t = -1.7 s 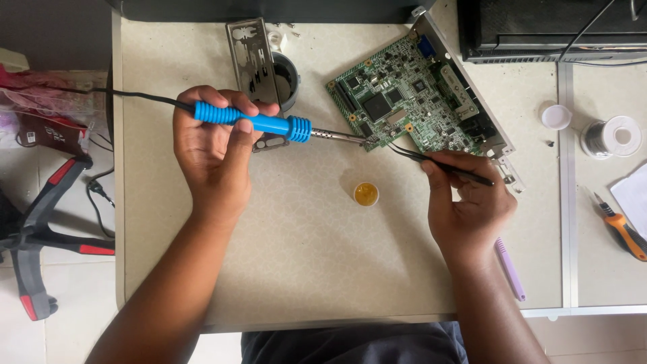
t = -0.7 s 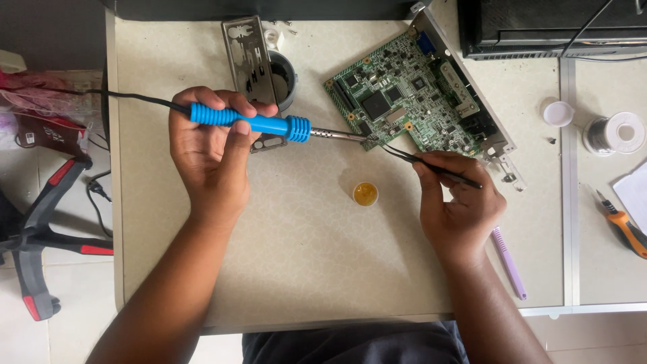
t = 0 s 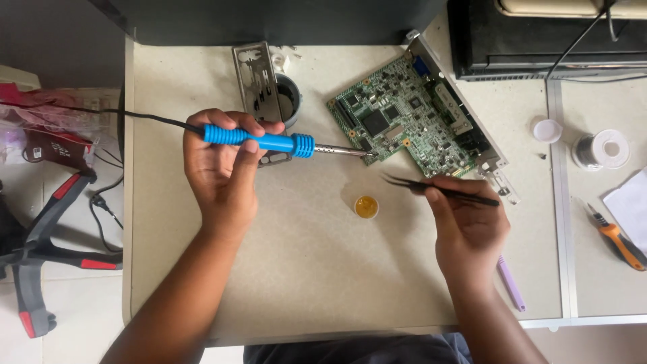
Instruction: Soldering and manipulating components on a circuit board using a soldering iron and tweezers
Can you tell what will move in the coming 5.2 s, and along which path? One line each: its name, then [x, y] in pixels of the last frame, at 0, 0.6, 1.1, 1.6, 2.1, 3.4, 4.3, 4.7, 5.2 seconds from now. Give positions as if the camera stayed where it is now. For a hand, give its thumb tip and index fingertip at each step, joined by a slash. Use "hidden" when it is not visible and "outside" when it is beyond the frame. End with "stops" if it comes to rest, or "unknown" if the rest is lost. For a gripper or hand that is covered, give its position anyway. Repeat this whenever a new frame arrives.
blue soldering iron: [284, 144] [289, 150] [294, 148] [298, 148] [297, 148] [295, 147] [317, 145] [323, 144] [322, 140]
black curved tweezers: [442, 191] [466, 198] [445, 191] [443, 190] [445, 185] [462, 264] [458, 253] [457, 247] [456, 245]
left hand: [256, 143]/[233, 129] [251, 144]/[237, 115] [260, 149]/[245, 128] [266, 147]/[251, 129] [266, 148]/[250, 130] [257, 146]/[245, 124] [280, 140]/[266, 119] [285, 137]/[270, 118] [287, 135]/[271, 117]
right hand: [431, 192]/[441, 183] [458, 195]/[463, 190] [435, 186]/[444, 185] [433, 183]/[440, 184] [437, 179]/[438, 178] [461, 267]/[466, 266] [458, 254]/[460, 246] [460, 251]/[461, 245] [459, 248]/[460, 242]

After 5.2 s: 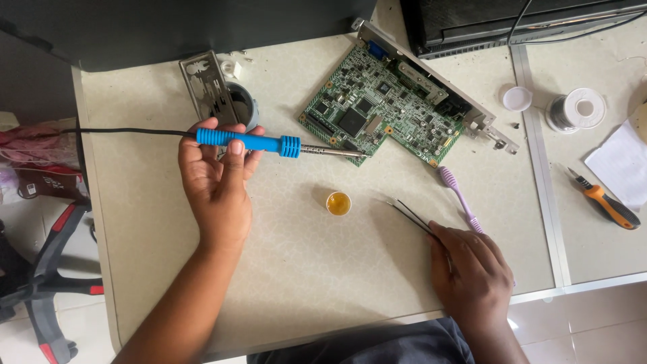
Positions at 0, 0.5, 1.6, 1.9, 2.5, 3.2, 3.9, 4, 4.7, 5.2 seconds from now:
blue soldering iron: [275, 145] [275, 144] [275, 145] [277, 145] [276, 143] [272, 174] [311, 192] [312, 198] [278, 183] [275, 167]
black curved tweezers: [430, 232] [429, 232] [428, 231] [428, 230] [428, 231] [356, 281] [302, 246] [301, 258] [437, 288] [429, 192]
left hand: [235, 145]/[217, 128] [234, 143]/[217, 125] [234, 144]/[216, 123] [235, 143]/[221, 126] [231, 141]/[224, 120] [211, 187]/[208, 161] [250, 251]/[257, 248] [153, 289]/[167, 253] [247, 204]/[247, 197] [259, 173]/[253, 162]
right hand: [433, 234]/[433, 228] [432, 235]/[433, 229] [433, 235]/[433, 230] [433, 233]/[433, 229] [433, 233]/[433, 229] [347, 254]/[349, 233] [310, 205]/[298, 189] [304, 204]/[296, 200] [421, 292]/[433, 270] [430, 195]/[429, 180]

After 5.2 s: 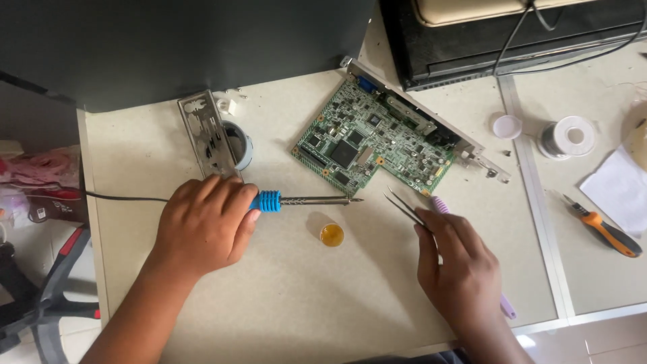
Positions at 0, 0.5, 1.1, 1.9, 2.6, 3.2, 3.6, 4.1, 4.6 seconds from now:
blue soldering iron: [269, 201] [276, 182] [275, 182] [273, 185] [275, 188] stops
black curved tweezers: [421, 222] [403, 195] stops
left hand: [253, 208]/[248, 196] [258, 188]/[262, 173] [260, 184]/[267, 170] [262, 186]/[258, 179] [264, 189]/[259, 182] [263, 186]/[260, 182] [261, 192]/[259, 183] [258, 197]/[259, 186] [256, 196]/[258, 185]
right hand: [421, 226]/[419, 211] [406, 198]/[407, 191] [407, 196]/[404, 191] [409, 200]/[404, 197] [409, 200]/[405, 195] [413, 198]/[404, 195] [413, 198]/[409, 202] [415, 200]/[410, 200] [410, 202]/[406, 200]

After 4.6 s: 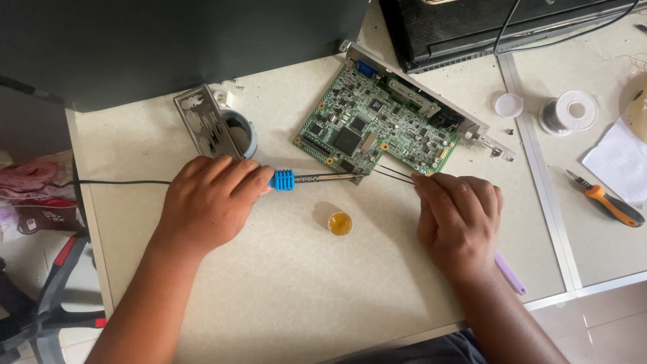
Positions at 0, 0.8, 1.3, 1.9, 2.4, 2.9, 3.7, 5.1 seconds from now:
blue soldering iron: [280, 180] [280, 181] [278, 180] [279, 179] [281, 183] [283, 185] [267, 185] [261, 178]
black curved tweezers: [412, 180] [409, 182] [409, 182] [411, 180] [414, 178] [418, 176] [419, 179] [439, 243]
green circuit board with metal bracket: [380, 121] [380, 121] [380, 121] [380, 121] [380, 121] [380, 121] [380, 121] [418, 148]
left hand: [265, 186]/[266, 176] [263, 184]/[265, 174] [261, 179]/[263, 174] [261, 178]/[257, 177] [270, 192]/[265, 168] [273, 188]/[263, 171] [250, 190]/[241, 181] [244, 185]/[236, 178]
right hand: [423, 183]/[418, 182] [420, 183]/[415, 184] [419, 182]/[416, 185] [423, 180]/[418, 181] [422, 180]/[419, 180] [424, 177]/[423, 178] [429, 185]/[419, 180] [451, 221]/[467, 250]

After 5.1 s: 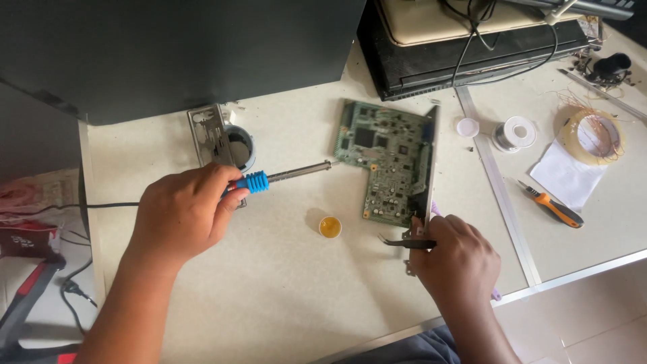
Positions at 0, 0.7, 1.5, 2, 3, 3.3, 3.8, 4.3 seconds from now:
blue soldering iron: [255, 182] [285, 172] [288, 174] [290, 174] [292, 178] [293, 177] [296, 175] [296, 173]
black curved tweezers: [412, 244] [401, 250] [398, 252] [394, 251] [391, 254] [391, 254] [424, 188] [406, 156]
left hand: [239, 188]/[232, 182] [278, 181]/[264, 180] [282, 183]/[267, 184] [284, 183]/[269, 185] [285, 187]/[279, 181] [285, 187]/[278, 183] [288, 183]/[282, 181] [289, 180]/[282, 180]
right hand: [422, 223]/[437, 249] [378, 234]/[420, 258] [380, 233]/[413, 255] [376, 233]/[411, 255] [371, 235]/[406, 256] [371, 235]/[407, 256] [435, 193]/[433, 191] [396, 152]/[405, 151]

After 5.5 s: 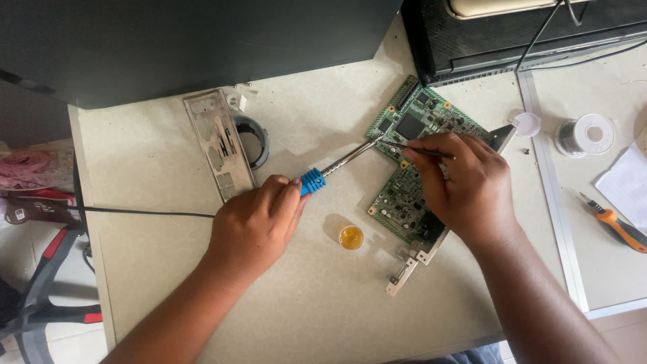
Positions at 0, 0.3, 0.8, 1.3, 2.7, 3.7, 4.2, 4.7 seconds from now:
black curved tweezers: [420, 150] [420, 150] [421, 152] [423, 152] [434, 144] [428, 149] stops
right hand: [410, 147]/[416, 146] [411, 147]/[416, 146] [411, 148]/[415, 149] [414, 147]/[419, 148] [423, 142]/[426, 144] [416, 147]/[420, 147] [414, 147]/[421, 147] [411, 145]/[421, 147]

